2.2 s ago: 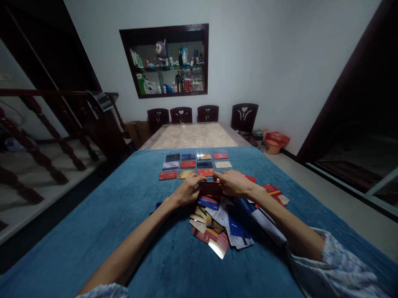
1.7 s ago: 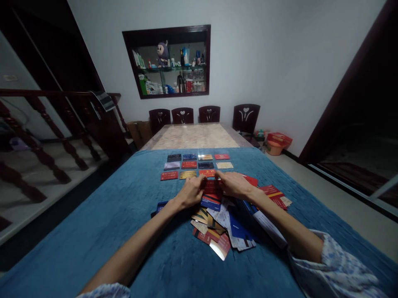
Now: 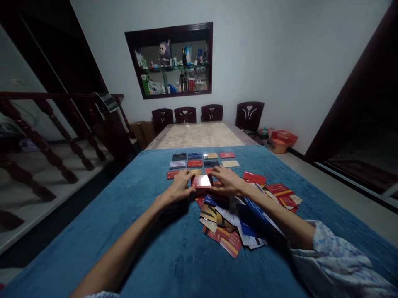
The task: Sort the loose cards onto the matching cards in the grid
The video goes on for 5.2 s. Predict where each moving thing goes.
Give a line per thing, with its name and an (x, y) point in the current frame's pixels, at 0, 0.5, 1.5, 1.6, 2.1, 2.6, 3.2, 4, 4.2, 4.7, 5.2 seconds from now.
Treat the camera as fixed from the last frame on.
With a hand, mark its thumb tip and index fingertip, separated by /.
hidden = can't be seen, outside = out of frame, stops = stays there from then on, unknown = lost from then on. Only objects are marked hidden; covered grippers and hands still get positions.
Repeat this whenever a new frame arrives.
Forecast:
red card with white text: (202, 181) (186, 180) (174, 174) stops
left hand: (194, 190)/(197, 178) (179, 188)/(183, 178) (169, 181)/(172, 173) (170, 180)/(172, 173) (169, 179)/(172, 174) (169, 179)/(171, 174) (169, 175)/(172, 170) (174, 191)/(178, 188) (172, 199)/(175, 197) (171, 215)/(175, 205) (169, 208)/(173, 208)
right hand: (211, 189)/(208, 178) (195, 186)/(194, 180) (183, 179)/(183, 174) (183, 178)/(183, 174) (184, 177)/(184, 174) (184, 178)/(183, 174) (193, 173)/(191, 171) (189, 197)/(187, 194) (188, 206)/(184, 198) (190, 213)/(183, 203) (188, 205)/(187, 205)

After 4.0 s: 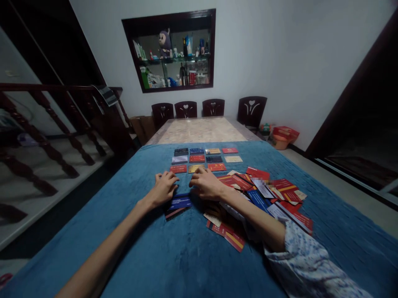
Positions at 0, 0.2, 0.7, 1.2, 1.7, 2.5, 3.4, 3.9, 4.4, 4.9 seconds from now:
blue card with white text: (180, 203) (179, 202) (179, 203) (180, 199) (181, 191) (183, 188) (183, 188) (180, 190) (180, 190) (182, 188)
left hand: (176, 186)/(180, 183) (174, 194)/(178, 192) (174, 210)/(178, 200) (172, 203)/(176, 203) (170, 193)/(177, 192) (173, 190)/(175, 189) (175, 190)/(178, 187) (171, 190)/(171, 191) (171, 190)/(175, 187) (174, 194)/(177, 184)
right hand: (192, 192)/(190, 189) (191, 201)/(187, 193) (193, 207)/(186, 198) (191, 200)/(190, 200) (191, 186)/(188, 187) (194, 188)/(191, 184) (185, 185)/(183, 185) (188, 188)/(185, 188) (191, 188)/(187, 185) (195, 190)/(187, 179)

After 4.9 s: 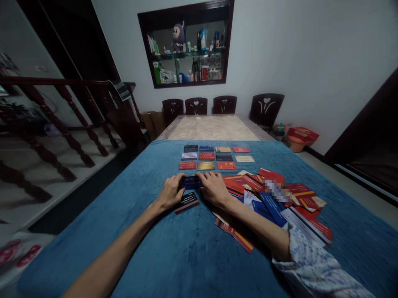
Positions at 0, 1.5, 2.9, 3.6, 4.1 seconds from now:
blue card with white text: (191, 183) (199, 175) (207, 147) stops
left hand: (182, 189)/(187, 179) (190, 185)/(194, 172) (201, 152)/(203, 148) stops
right hand: (204, 187)/(196, 175) (208, 183)/(205, 172) (213, 152)/(211, 147) (213, 151)/(210, 146) (214, 151)/(212, 150)

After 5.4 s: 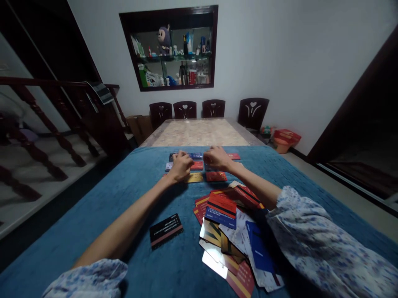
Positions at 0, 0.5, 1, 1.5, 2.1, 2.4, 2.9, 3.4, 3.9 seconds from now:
left hand: (190, 165)/(194, 167) (194, 178)/(199, 179) (204, 194)/(208, 194) (209, 201)/(215, 199) (208, 210)/(216, 204) (209, 206)/(215, 205) (205, 198)/(211, 198) (203, 198)/(215, 189) (204, 200)/(215, 192)
right hand: (207, 161)/(206, 162) (218, 174)/(218, 177) (228, 190)/(228, 193) (227, 206)/(229, 202) (229, 217)/(228, 208) (230, 211)/(228, 210) (232, 199)/(223, 199) (233, 198)/(220, 190) (229, 198)/(219, 193)

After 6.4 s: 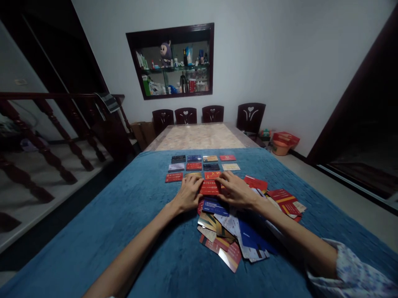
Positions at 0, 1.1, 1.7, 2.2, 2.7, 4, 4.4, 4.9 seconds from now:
red card with black stripe: (210, 188) (196, 168) stops
left hand: (200, 195)/(206, 181) (188, 175)/(192, 168) (188, 171)/(190, 166) (187, 171)/(189, 168) (187, 171)/(188, 169) (186, 170)/(191, 165) (188, 172)/(192, 170) (188, 183)/(195, 183)
right hand: (219, 194)/(215, 184) (204, 174)/(203, 168) (201, 170)/(200, 164) (202, 170)/(200, 165) (202, 170)/(201, 167) (201, 172)/(199, 164) (202, 168)/(201, 165) (211, 177)/(211, 180)

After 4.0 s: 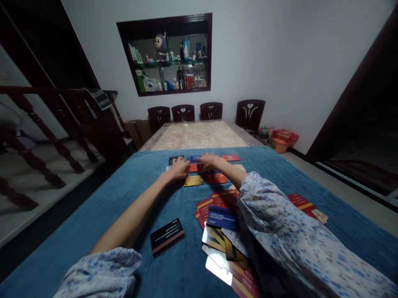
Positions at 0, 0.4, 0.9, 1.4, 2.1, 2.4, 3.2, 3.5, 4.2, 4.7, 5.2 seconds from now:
blue card with black stripe: (223, 218) (223, 218) (223, 218) (223, 218) (222, 219) (223, 219) (221, 210) (219, 207) (216, 197) (218, 204) (216, 213)
left hand: (185, 173)/(191, 167) (187, 176)/(192, 173) (188, 188)/(196, 189) (205, 211)/(212, 207) (212, 228)/(219, 212) (212, 226)/(219, 213) (204, 211)/(212, 207) (203, 208)/(209, 205) (204, 208)/(209, 205) (202, 207)/(205, 196) (202, 212)/(208, 208)
right hand: (202, 174)/(200, 166) (203, 171)/(202, 167) (215, 181)/(215, 185) (227, 210)/(227, 208) (232, 234)/(224, 214) (235, 231)/(227, 216) (234, 213)/(229, 214) (234, 212)/(231, 216) (222, 197)/(221, 198) (221, 199)/(215, 198) (218, 206)/(215, 204)

